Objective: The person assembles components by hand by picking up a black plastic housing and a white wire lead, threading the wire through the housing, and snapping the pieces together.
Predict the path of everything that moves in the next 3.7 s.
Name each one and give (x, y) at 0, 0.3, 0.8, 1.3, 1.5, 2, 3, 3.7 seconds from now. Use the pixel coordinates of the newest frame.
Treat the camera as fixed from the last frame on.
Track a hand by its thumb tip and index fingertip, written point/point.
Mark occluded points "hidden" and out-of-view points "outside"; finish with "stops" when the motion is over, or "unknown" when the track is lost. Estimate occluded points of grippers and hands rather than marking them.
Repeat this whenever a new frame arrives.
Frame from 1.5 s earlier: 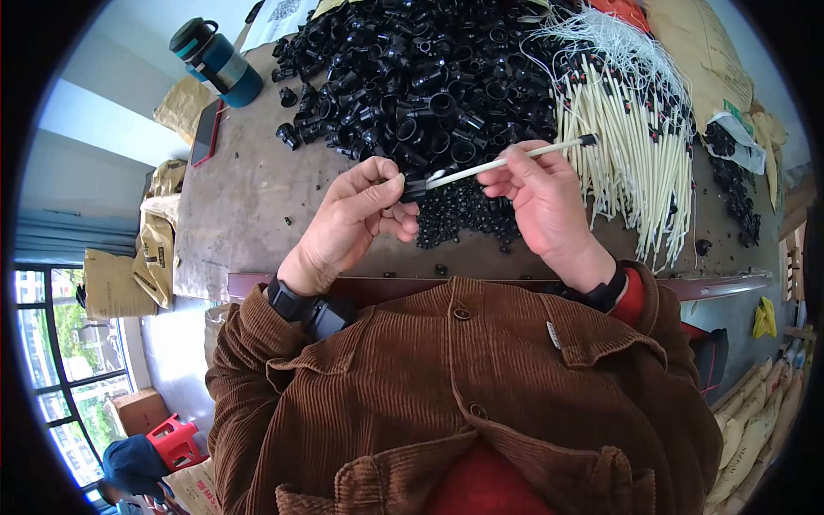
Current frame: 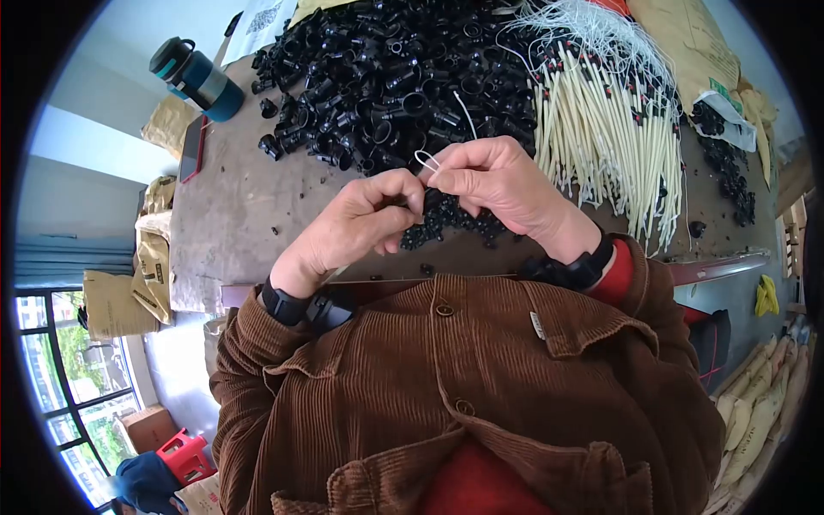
white wire lead with cream sleeve: (431, 165) (429, 209) (439, 237) (426, 232) (427, 229) (426, 230) (428, 222) (428, 216)
left hand: (406, 215)/(415, 207) (409, 206)/(421, 213) (408, 254)/(410, 235) (406, 258)/(410, 226) (398, 255)/(399, 224) (401, 252)/(402, 223) (399, 243)/(397, 219) (403, 242)/(400, 215)
right hand: (440, 181)/(436, 187) (436, 213)/(437, 210) (456, 221)/(453, 216) (444, 228)/(440, 231) (450, 225)/(446, 228) (441, 232)/(439, 230) (442, 224)/(439, 220) (435, 224)/(425, 213)

